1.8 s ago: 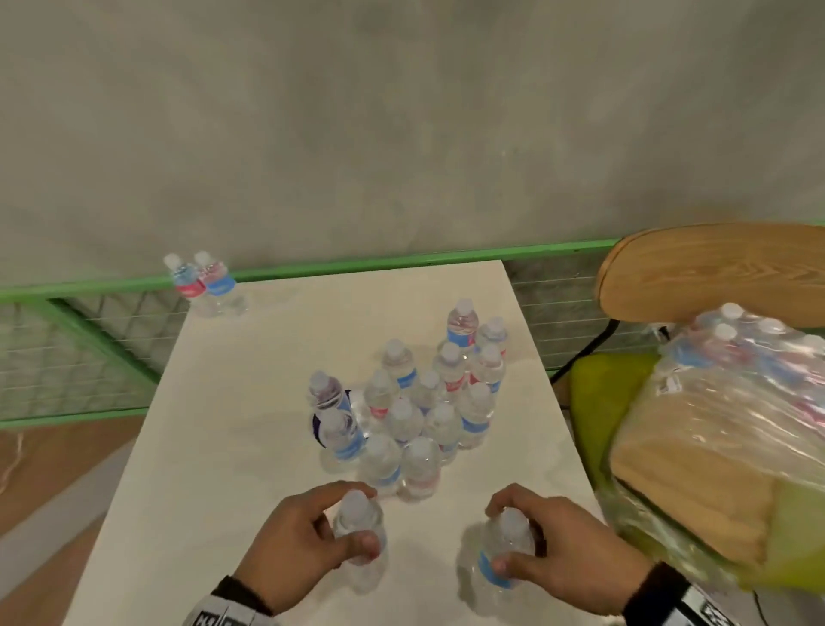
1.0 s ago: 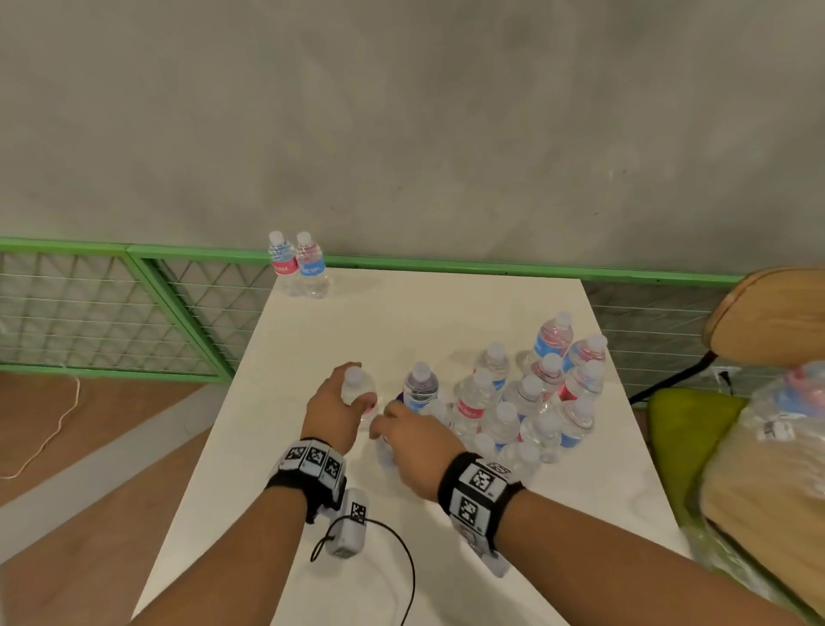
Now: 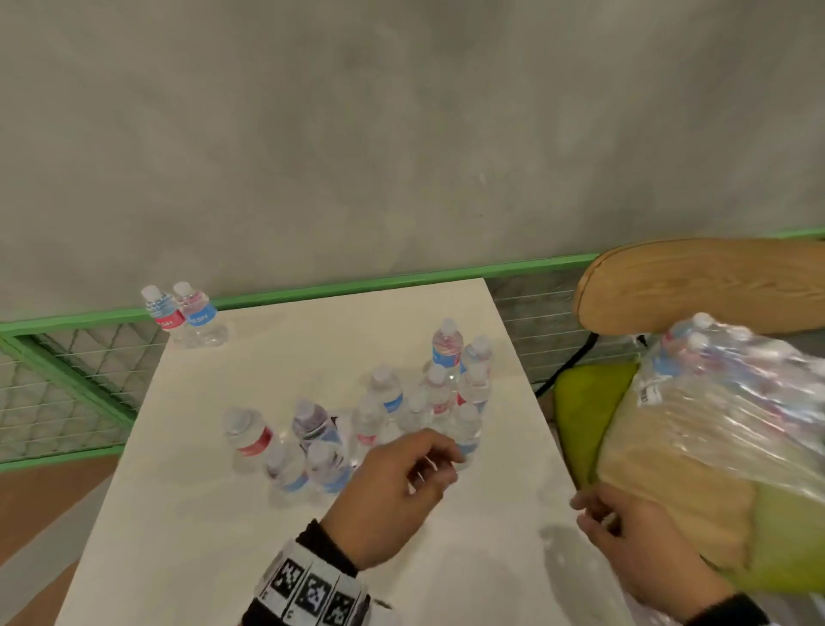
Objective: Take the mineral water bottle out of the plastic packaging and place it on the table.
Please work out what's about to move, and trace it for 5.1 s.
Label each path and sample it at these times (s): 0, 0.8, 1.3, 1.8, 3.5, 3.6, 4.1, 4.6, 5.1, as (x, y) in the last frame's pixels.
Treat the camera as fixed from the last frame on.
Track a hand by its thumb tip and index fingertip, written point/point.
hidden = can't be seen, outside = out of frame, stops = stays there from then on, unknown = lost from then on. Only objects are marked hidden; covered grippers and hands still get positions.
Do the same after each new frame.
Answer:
small water bottle with red and blue label: hidden hidden hidden hidden (146, 601) (140, 574) (222, 505) (249, 506) (261, 512)
small water bottle with red and blue label: hidden hidden hidden (751, 442) (336, 594) (301, 593) (275, 538) (305, 515) (311, 510)
left hand: (449, 473)/(463, 465) (697, 443)/(674, 438) (660, 446)/(674, 420) (666, 421)/(661, 408) outside/(160, 583) (161, 608)/(144, 551) (231, 530)/(213, 490) (259, 533)/(243, 487) (213, 511)/(232, 475)
right hand: (582, 533)/(576, 524) (749, 463)/(740, 474) (767, 474)/(790, 439) (742, 442)/(733, 451) outside/(313, 574) outside/(270, 576) (267, 563)/(237, 528) (295, 538)/(268, 500) (358, 515)/(349, 506)

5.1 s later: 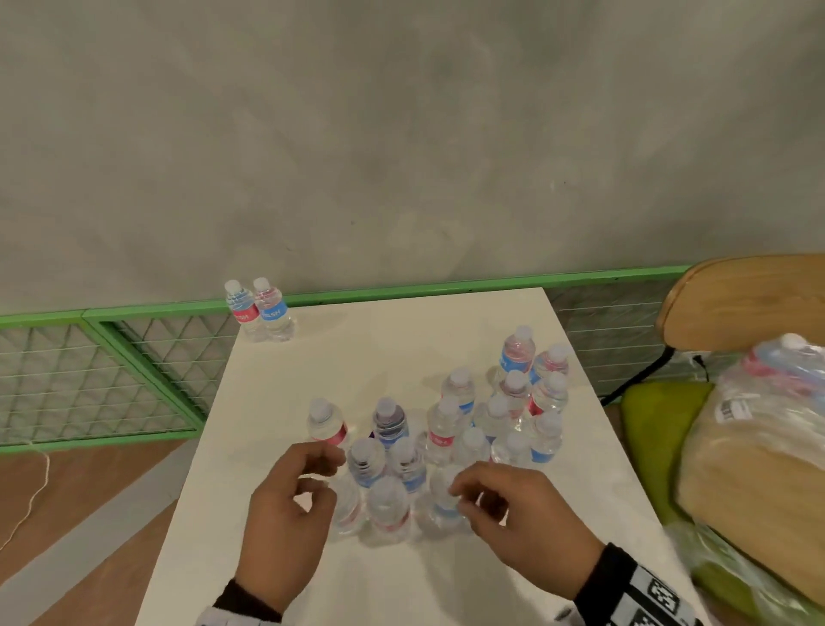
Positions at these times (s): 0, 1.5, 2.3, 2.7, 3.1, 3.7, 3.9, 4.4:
small water bottle with red and blue label: hidden hidden (784, 435) (819, 515) (663, 568) (271, 571) (252, 517) (286, 455)
small water bottle with red and blue label: hidden hidden outside outside (718, 567) (395, 614) (336, 588) (329, 527)

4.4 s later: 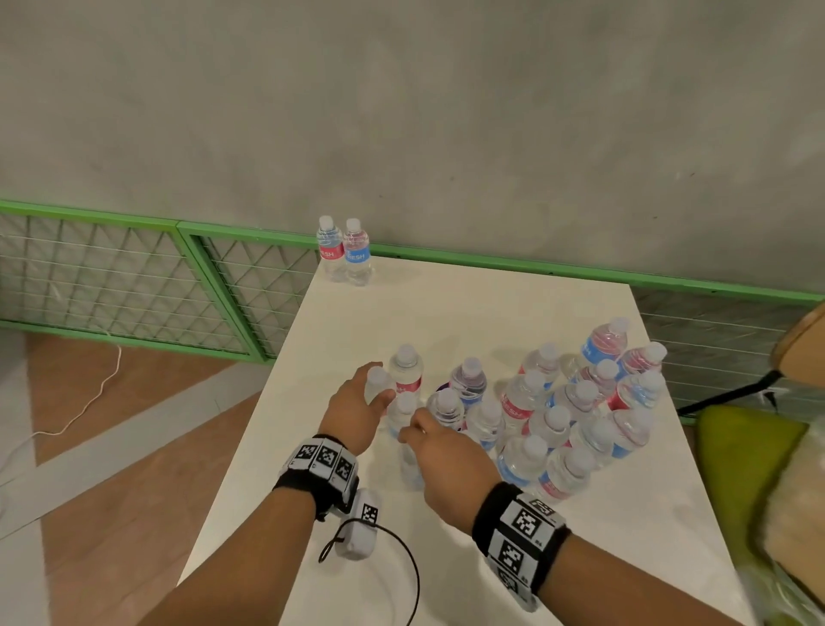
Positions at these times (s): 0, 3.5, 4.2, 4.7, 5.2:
small water bottle with red and blue label: hidden hidden outside (729, 551) (648, 507)
small water bottle with red and blue label: hidden outside outside (816, 595) (699, 511)
right hand: (438, 467)/(406, 440) outside outside (795, 612)/(800, 571) (683, 535)/(698, 502)

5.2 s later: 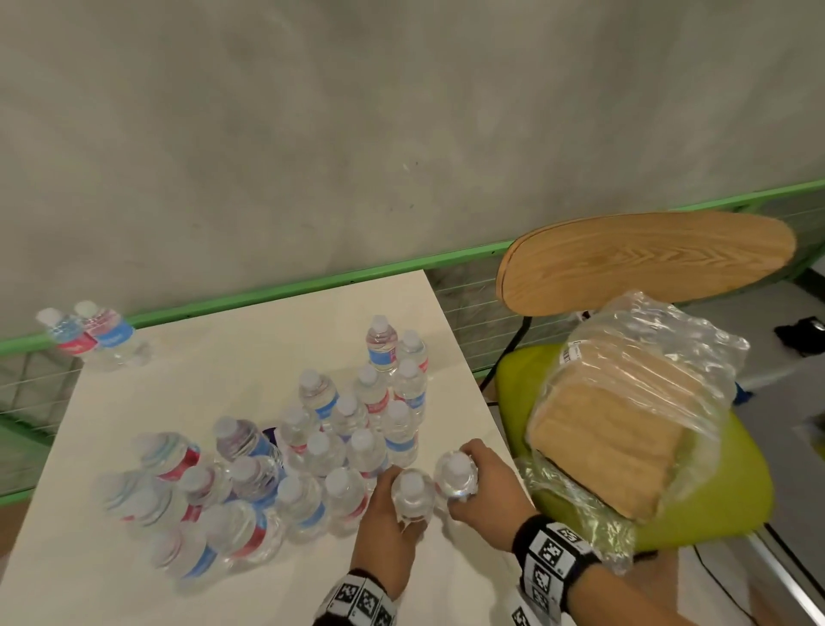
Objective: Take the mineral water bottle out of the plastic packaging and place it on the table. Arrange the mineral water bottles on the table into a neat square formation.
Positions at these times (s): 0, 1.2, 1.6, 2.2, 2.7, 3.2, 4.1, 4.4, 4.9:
small water bottle with red and blue label: (241, 529) (241, 529) (239, 536) (179, 616) outside (178, 371) (174, 337) (170, 333) (167, 331)
small water bottle with red and blue label: (187, 552) (187, 552) (189, 554) outside outside (97, 399) (133, 347) (135, 339) (130, 335)
small water bottle with red and blue label: (412, 497) (371, 490) (371, 490) (371, 490) hidden hidden hidden hidden hidden
small water bottle with red and blue label: (455, 479) (421, 465) (421, 465) (421, 465) hidden hidden hidden hidden hidden
left hand: (420, 523)/(418, 475) (99, 574)/(102, 535) (179, 570)/(179, 533) outside/(50, 620) outside (76, 384)/(80, 370) (110, 334)/(120, 313) (110, 325)/(122, 304) (108, 343)/(122, 313)
right hand: (450, 507)/(459, 469) (251, 540)/(234, 524) (203, 552)/(199, 516) outside/(119, 603) outside (146, 357)/(147, 348) (160, 320)/(150, 307) (158, 315)/(143, 304) (154, 319)/(142, 304)

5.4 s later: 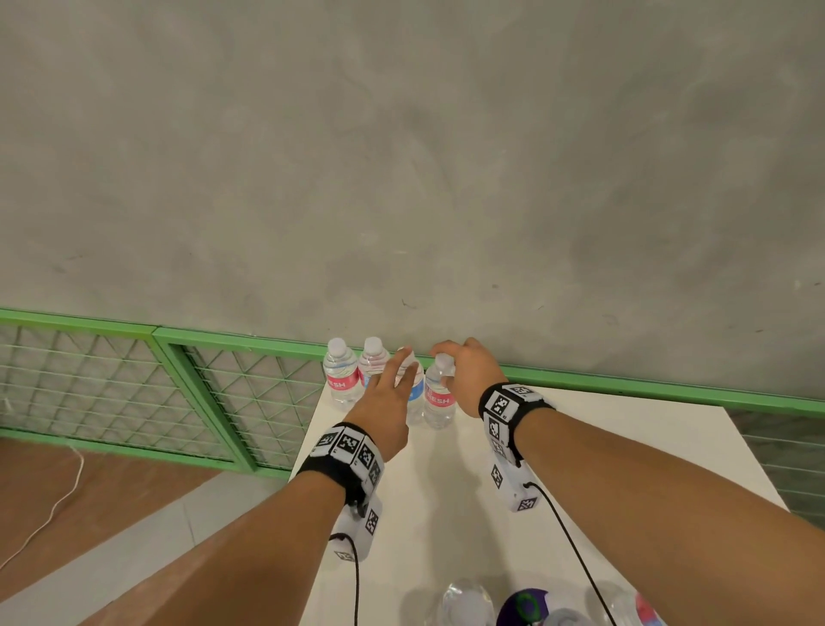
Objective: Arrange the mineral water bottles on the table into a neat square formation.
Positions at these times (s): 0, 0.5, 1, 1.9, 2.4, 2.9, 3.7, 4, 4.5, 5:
small water bottle with red and blue label: (464, 605) (464, 605) (464, 605) (473, 593) (477, 594) (482, 608) (422, 542) (388, 484) (361, 429) (359, 417)
small water bottle with red and blue label: outside outside outside outside (411, 614) (408, 605) (357, 531) (319, 467) (321, 430) (327, 412)
left hand: (393, 416)/(413, 358) (388, 415)/(402, 348) (389, 445)/(404, 403) (404, 606)/(364, 609) (381, 623)/(428, 590) (419, 612)/(410, 565) (341, 524)/(352, 493) (304, 454)/(315, 429) (307, 415)/(310, 386) (313, 423)/(332, 375)
right hand: (448, 377)/(433, 350) (449, 379)/(434, 350) (451, 453)/(447, 432) (461, 608)/(493, 566) (496, 592)/(476, 563) outside/(493, 571) (420, 529)/(422, 503) (383, 462)/(387, 443) (357, 404)/(361, 389) (359, 400)/(355, 379)

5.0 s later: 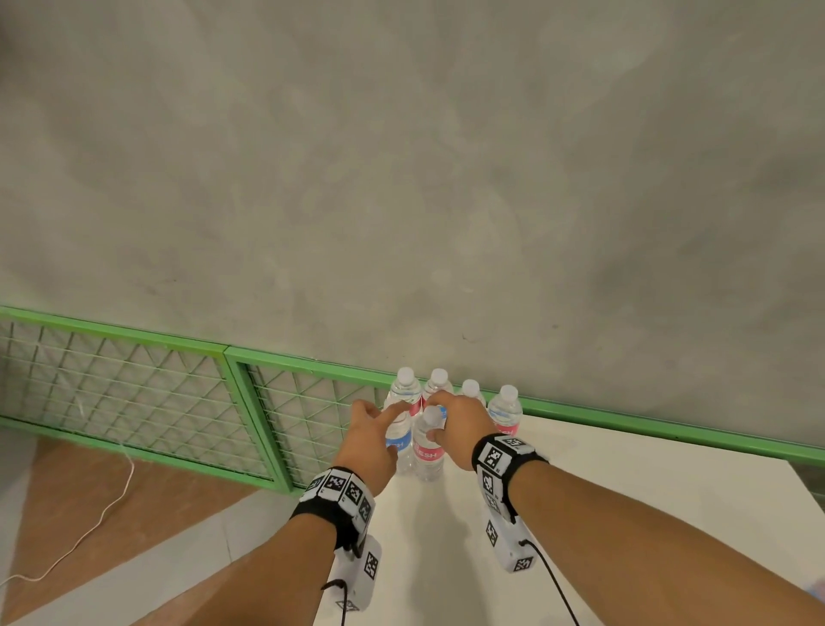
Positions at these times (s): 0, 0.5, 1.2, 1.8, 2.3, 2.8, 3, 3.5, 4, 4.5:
small water bottle with red and blue label: (429, 445) (430, 438) (426, 424) stops
small water bottle with red and blue label: outside outside outside outside outside outside outside (523, 605) (509, 511) (503, 464)
small water bottle with red and blue label: outside outside outside outside outside outside outside (453, 578) (453, 491) (464, 459)
left hand: (387, 447)/(406, 403) (375, 465)/(403, 407) (494, 625)/(517, 593) outside outside outside outside (455, 576)/(473, 540) (446, 476)/(469, 449) (455, 448)/(475, 413)
right hand: (433, 429)/(428, 409) (439, 423)/(439, 397) (559, 618)/(553, 593) outside outside outside outside (548, 609)/(513, 574) (529, 500)/(499, 478) (513, 454)/(497, 428)

